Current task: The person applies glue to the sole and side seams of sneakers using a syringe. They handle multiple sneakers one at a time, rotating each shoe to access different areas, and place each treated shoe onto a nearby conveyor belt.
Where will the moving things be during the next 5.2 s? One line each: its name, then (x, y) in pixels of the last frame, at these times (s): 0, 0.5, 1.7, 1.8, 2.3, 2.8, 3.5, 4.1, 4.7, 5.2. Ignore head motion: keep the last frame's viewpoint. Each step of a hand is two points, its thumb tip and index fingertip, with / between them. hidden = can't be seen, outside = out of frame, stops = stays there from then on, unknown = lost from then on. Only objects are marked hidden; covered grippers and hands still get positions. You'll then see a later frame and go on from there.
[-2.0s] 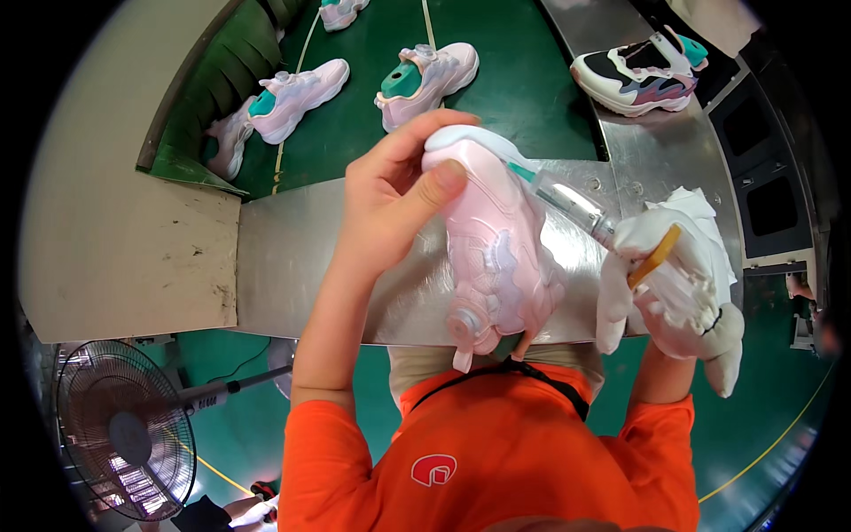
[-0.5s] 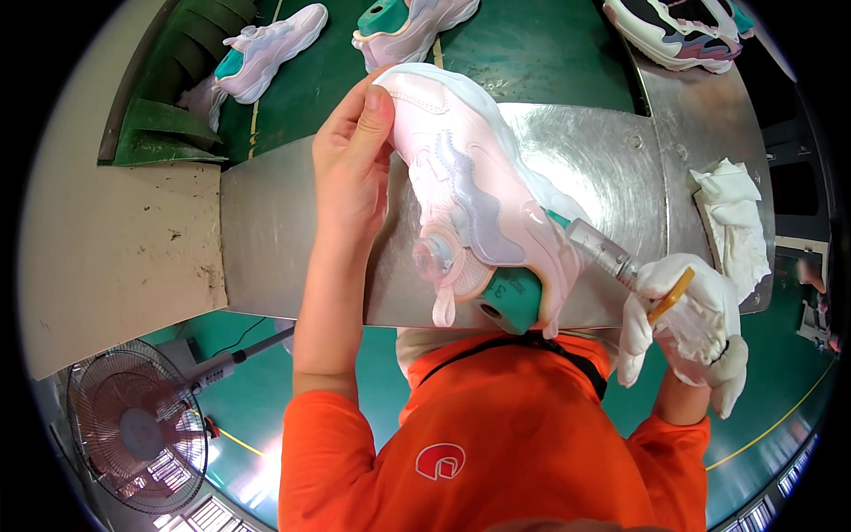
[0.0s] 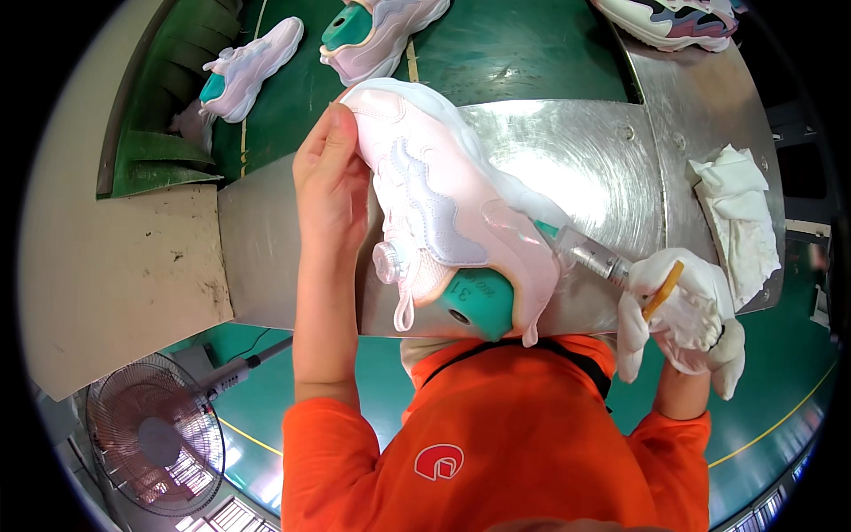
pale pink sneaker: (449, 210) (452, 202) (446, 253) (450, 255) (456, 263) (539, 263) (556, 245) (563, 233) (562, 219) (576, 227)
glue syringe with green tip: (612, 267) (628, 273) (617, 277) (615, 279) (618, 276) (612, 307) (613, 189) (602, 181) (624, 208) (685, 220)
left hand: (334, 109)/(369, 95) (339, 108)/(370, 116) (350, 281)/(364, 276) (358, 296)/(371, 288) (370, 314)/(370, 304) (475, 276)/(530, 274) (520, 295)/(558, 274) (546, 291)/(585, 289) (564, 285)/(595, 259) (548, 287)/(596, 260)
right hand: (699, 392)/(644, 287) (702, 399)/(652, 293) (667, 416)/(635, 304) (663, 420)/(628, 311) (656, 415)/(618, 284) (620, 446)/(616, 321) (783, 188)/(625, 178) (793, 133)/(630, 204) (806, 327)/(668, 215) unknown

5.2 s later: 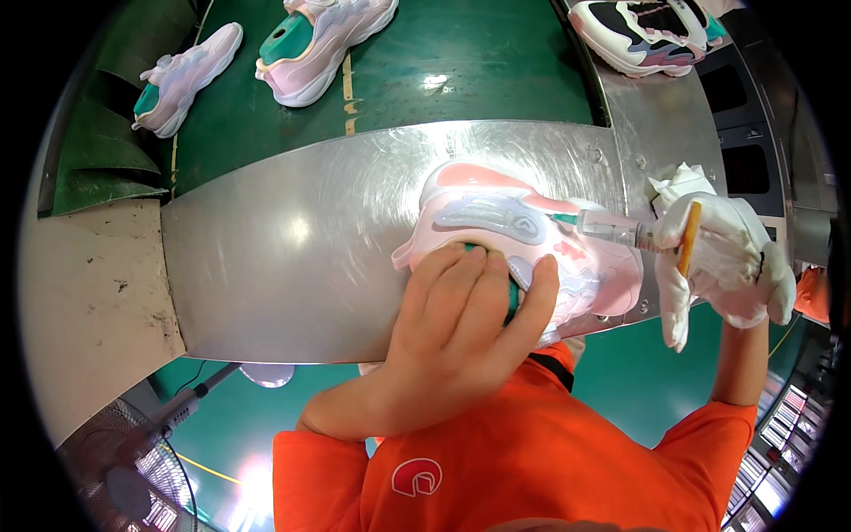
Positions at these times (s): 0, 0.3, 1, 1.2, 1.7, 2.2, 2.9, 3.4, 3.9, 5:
pale pink sneaker: (521, 242) (528, 245) (534, 254) (541, 256) (549, 258) (558, 262) (549, 252) (546, 248) (551, 245) (566, 250)
glue syringe with green tip: (634, 234) (643, 223) (574, 58) (574, 55) (608, 115) (651, 147) (659, 251) (642, 243) (645, 242) (672, 253)
left hand: (494, 301)/(543, 273) (486, 297)/(545, 269) (498, 306)/(553, 271) (502, 304)/(559, 268) (522, 314)/(561, 268) (526, 311)/(565, 269) (525, 305)/(559, 274) (531, 304)/(563, 274) (520, 296)/(569, 270) (518, 298)/(562, 263)
right hand: (803, 307)/(669, 218) (795, 297)/(671, 202) (570, 166)/(555, 90) (583, 171)/(562, 99) (564, 198)/(589, 122) (634, 226)/(640, 143) (769, 322)/(685, 234) (752, 319)/(669, 213) (750, 333)/(680, 212) (768, 330)/(697, 245)

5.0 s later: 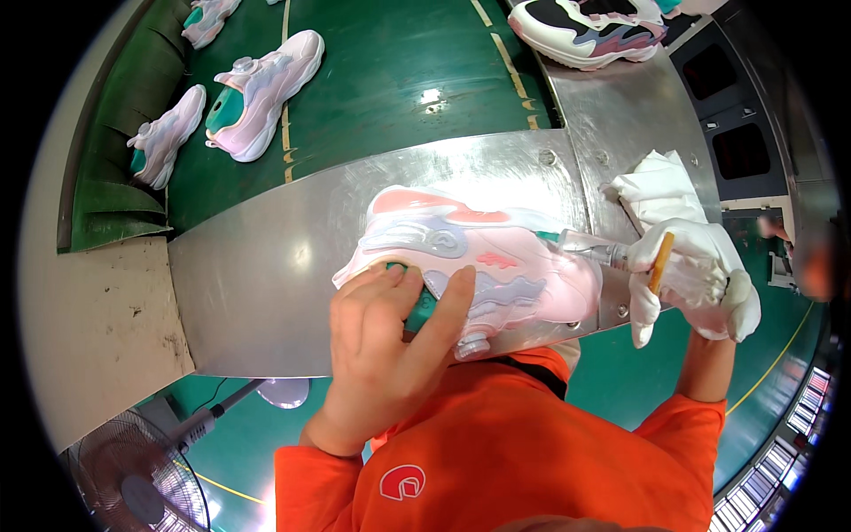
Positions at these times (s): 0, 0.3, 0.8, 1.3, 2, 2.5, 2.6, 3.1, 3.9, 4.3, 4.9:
pale pink sneaker: (472, 266) (472, 266) (471, 264) (473, 269) (483, 281) (507, 256) (502, 250) (489, 266) (483, 220) (341, 51) (336, 47)
glue syringe with green tip: (612, 253) (632, 268) (642, 289) (642, 297) (654, 333) (597, 325) (587, 321) (603, 329) (679, 252) (661, 237) (655, 230)
left hand: (435, 317)/(465, 280) (431, 322)/(467, 280) (442, 329)/(460, 276) (454, 339)/(464, 291) (477, 356)/(482, 322) (493, 317)/(476, 251) (491, 311)/(471, 242) (475, 330)/(471, 272) (465, 277)/(454, 210) (341, 33)/(309, 9) (575, 12)/outside
right hand: (750, 334)/(649, 238) (746, 352)/(656, 261) (724, 363)/(653, 290) (720, 360)/(648, 300) (700, 428)/(642, 323) (567, 424)/(592, 345) (555, 424)/(580, 349) (565, 425)/(599, 360) (605, 348)/(663, 259) (592, 299)/(649, 243) (601, 277)/(639, 235)

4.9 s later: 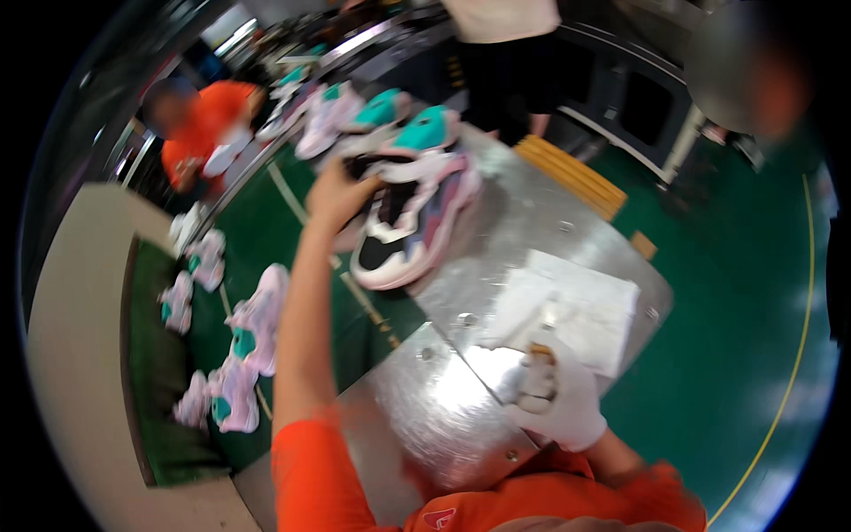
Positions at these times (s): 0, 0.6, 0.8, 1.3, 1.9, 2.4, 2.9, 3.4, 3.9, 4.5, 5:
glue syringe with green tip: (545, 332) (524, 326) (532, 323) (524, 352) (489, 419) (358, 475) (369, 462) (365, 475) (383, 469) (322, 380) (324, 376)
black, white and mauve sneaker: (362, 153) (293, 473) (321, 466) (336, 472) (384, 492) (368, 488) (372, 482) stops
left hand: (381, 178)/(354, 156) (289, 483)/(277, 478) (381, 502)/(349, 485) (317, 496)/(272, 461) (411, 529)/(405, 520) (410, 522)/(407, 524) (411, 522)/(409, 525) (413, 519)/(407, 524) (414, 519)/(410, 521) (413, 517)/(408, 521) (419, 520)/(415, 522)
right hand: (507, 413)/(532, 350) (484, 403)/(525, 327) (491, 389)/(529, 321) (509, 428)/(522, 363) (509, 465)/(508, 395) (425, 496)/(367, 468) (360, 484)/(398, 444) outside/(409, 463) outside/(416, 450) (376, 448)/(329, 378) (378, 443)/(336, 385)

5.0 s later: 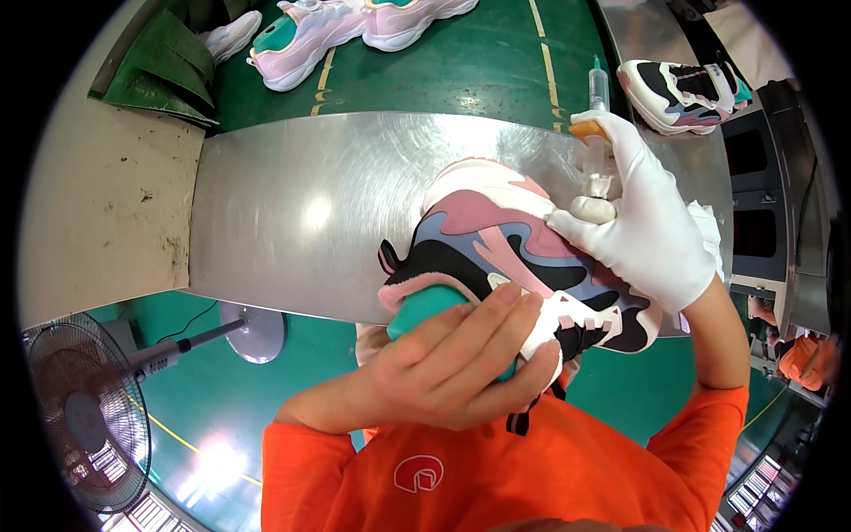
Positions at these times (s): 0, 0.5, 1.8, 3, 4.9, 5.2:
glue syringe with green tip: (598, 109) (685, 131) (692, 254) (679, 273) (691, 333) (689, 342)
black, white and mauve sneaker: (512, 259) (530, 269) (529, 257) (551, 267) (579, 277) (579, 275)
left hand: (520, 347)/(542, 349) (516, 356)/(540, 352) (544, 352)/(560, 348) (552, 373)/(561, 349) (545, 350)/(542, 331) (540, 350)/(540, 328)
right hand: (562, 218)/(579, 126) (656, 224)/(670, 126) (791, 337)/(716, 262) (793, 358)/(686, 285) (724, 413)/(689, 332) (717, 419)/(684, 337)

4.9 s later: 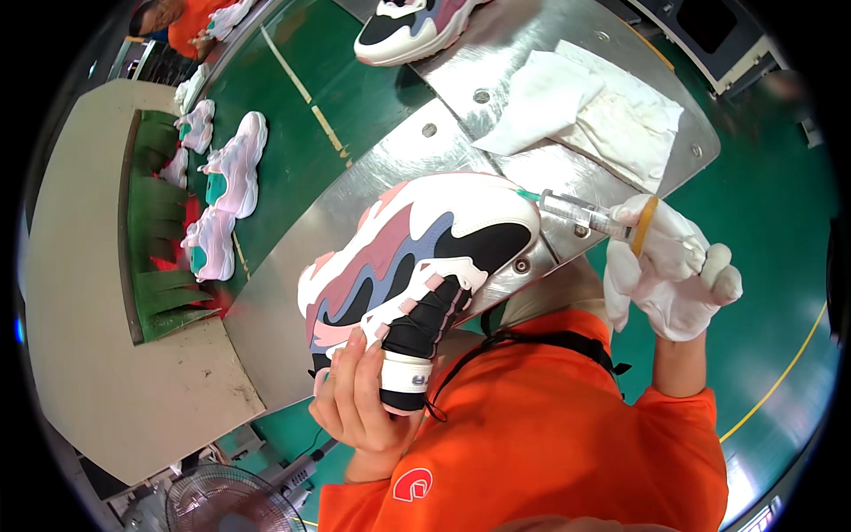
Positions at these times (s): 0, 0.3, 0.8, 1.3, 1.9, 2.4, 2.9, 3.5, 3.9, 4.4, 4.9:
glue syringe with green tip: (601, 219) (608, 233) (585, 242) (558, 237) (542, 245) (589, 221) (607, 165) hidden (604, 134) (371, 79) (285, 110)
black, white and mauve sneaker: (410, 273) (411, 270) (403, 262) (408, 226) (406, 212) (394, 218) (315, 276) (338, 363) (313, 351) (315, 286) (305, 269)
left hand: (428, 350)/(373, 346) (432, 350)/(371, 344) (420, 341)/(359, 320) (380, 295)/(322, 242) (362, 264)/(317, 210) (454, 165)/(455, 124) (349, 210)/(339, 137) (333, 332)/(254, 245) (253, 297)/(215, 205) (217, 193)/(234, 105) (219, 187)/(234, 105)
right hand: (754, 292)/(610, 215) (747, 310)/(610, 226) (693, 359)/(591, 234) (583, 395)/(562, 264) (546, 380)/(532, 279) (559, 361)/(583, 243) (606, 254)/(609, 184) unknown

